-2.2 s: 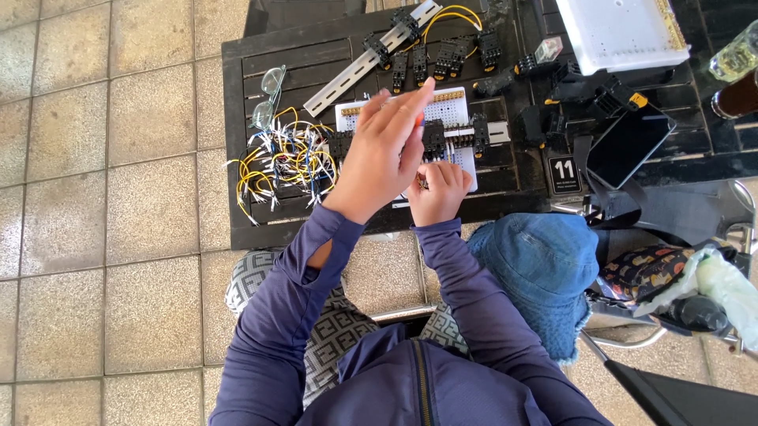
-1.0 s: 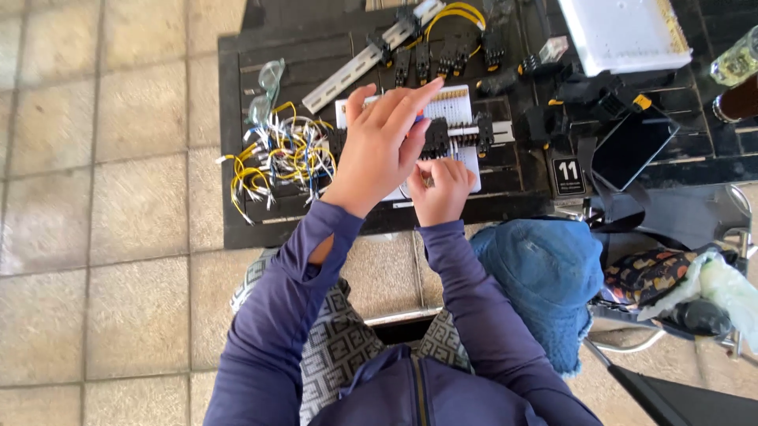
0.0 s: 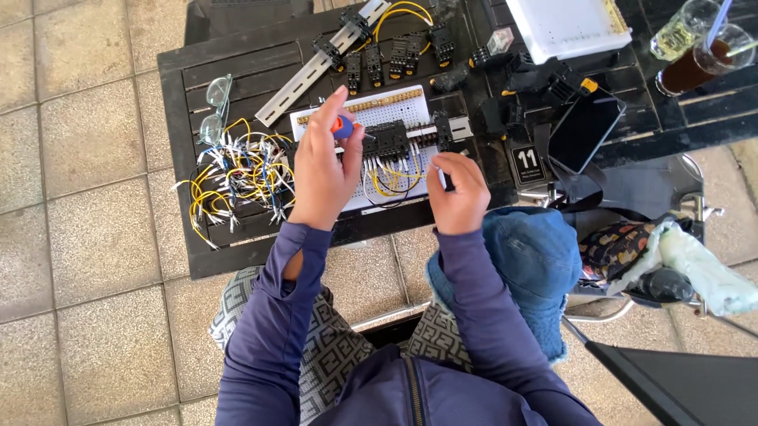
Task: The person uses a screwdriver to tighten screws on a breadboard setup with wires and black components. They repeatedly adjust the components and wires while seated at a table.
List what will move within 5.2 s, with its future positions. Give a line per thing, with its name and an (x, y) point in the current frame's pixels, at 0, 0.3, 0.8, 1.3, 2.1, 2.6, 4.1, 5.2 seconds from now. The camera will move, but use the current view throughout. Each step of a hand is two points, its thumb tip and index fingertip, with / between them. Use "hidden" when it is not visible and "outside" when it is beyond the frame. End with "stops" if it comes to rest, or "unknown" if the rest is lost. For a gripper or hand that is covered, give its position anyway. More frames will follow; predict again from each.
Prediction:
blue and orange screwdriver: (343, 128) (344, 137) (391, 130) (423, 118) (426, 110) (435, 112) hidden (439, 105)
left hand: (355, 129)/(340, 91) (355, 133)/(337, 99) (395, 131)/(393, 96) (432, 122)/(441, 81) (431, 117)/(445, 78) (421, 122)/(459, 84) (447, 112)/(448, 83) (454, 101)/(442, 75)
right hand: (435, 167)/(434, 160) (435, 158)/(468, 144) (421, 161)/(428, 153) (427, 166)/(427, 164) (429, 163)/(428, 164) (429, 165)/(428, 165) (426, 162)/(429, 170) (429, 157)/(427, 160)

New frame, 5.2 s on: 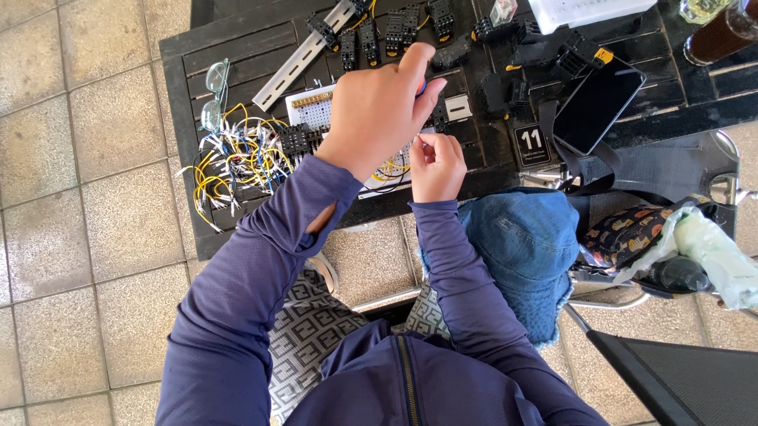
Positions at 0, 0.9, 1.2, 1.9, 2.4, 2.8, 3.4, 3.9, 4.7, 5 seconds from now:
blue and orange screwdriver: (422, 88) (418, 78) (417, 78) (417, 78) (417, 77) (411, 90) (415, 84) (372, 53) (152, 145) (139, 144)
left hand: (438, 83)/(423, 56) (419, 81)/(427, 36) (421, 76)/(430, 40) (427, 80)/(441, 50) (410, 83)/(430, 33) (422, 79)/(431, 34) (415, 83)/(433, 31) (371, 53)/(363, 7) (122, 170)/(121, 162) (108, 173)/(107, 161)
right hand: (423, 141)/(420, 144) (418, 139)/(416, 136) (424, 140)/(419, 130) (425, 142)/(421, 129) (426, 143)/(422, 128) (424, 143)/(427, 129) (424, 144)/(427, 130) (383, 171)/(412, 130) (311, 210)/(308, 167) (252, 188)/(250, 177)

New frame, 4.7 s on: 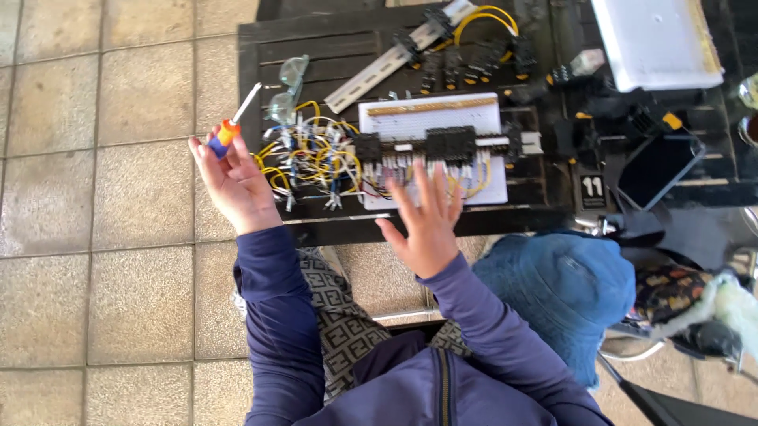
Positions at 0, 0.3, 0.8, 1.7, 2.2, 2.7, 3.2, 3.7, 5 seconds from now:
blue and orange screwdriver: (230, 128) (216, 124) (222, 129) (308, 144) (439, 142) (466, 139) (475, 145) (473, 139) hidden
yellow wire with white ends: hidden hidden (328, 156) (506, 202) (468, 188) (465, 190) (465, 191) (462, 182) (464, 182)
left hand: (200, 148)/(194, 139) (184, 149)/(179, 136) (191, 149)/(183, 138) (275, 151)/(251, 134) (429, 139)/(428, 107) (467, 140)/(487, 107) (477, 144)/(497, 115) (479, 145)/(492, 104) (490, 145)/(498, 128)
right hand: (379, 219)/(391, 177) (319, 187)/(320, 175) (323, 162)/(331, 160) (502, 175)/(505, 170) (457, 175)/(459, 173) (461, 172)/(458, 177) (459, 171)/(458, 176) stops

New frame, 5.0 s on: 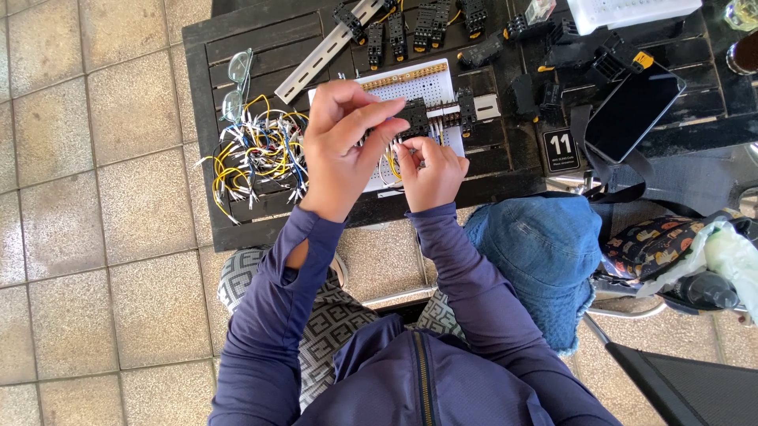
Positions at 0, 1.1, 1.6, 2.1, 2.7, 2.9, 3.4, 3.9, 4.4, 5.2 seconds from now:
blue and orange screwdriver: hidden (387, 112) (386, 116) (388, 115) (391, 118) (390, 120) (388, 115) (407, 115) (416, 115) (421, 119)
left hand: (401, 118)/(397, 98) (378, 114)/(383, 71) (392, 112)/(396, 79) (381, 105)/(390, 68) (382, 106)/(391, 71) (383, 110)/(393, 75) (388, 112)/(395, 77) (408, 113)/(413, 84) (419, 115)/(426, 87) (425, 115)/(437, 89)
right hand: (401, 147)/(406, 149) (401, 147)/(405, 149) (404, 152)/(404, 148) (416, 169)/(400, 149) (395, 181)/(400, 180) (428, 149)/(429, 152) (437, 142)/(441, 139) (429, 151)/(429, 149) (430, 144)/(434, 159) (424, 142)/(429, 153)

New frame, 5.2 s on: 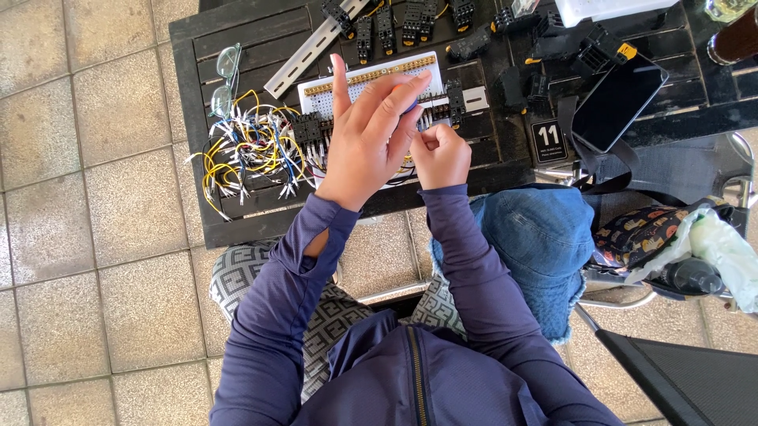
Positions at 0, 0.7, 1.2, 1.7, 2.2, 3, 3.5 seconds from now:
blue and orange screwdriver: (410, 108) (412, 102) (417, 101) (409, 89) (420, 105) hidden hidden
left hand: (413, 104)/(424, 77) (414, 101)/(420, 67) (417, 97)/(431, 66) (408, 92)/(429, 60) (438, 105)/(441, 86) (433, 98)/(433, 71) (417, 89)/(435, 56)

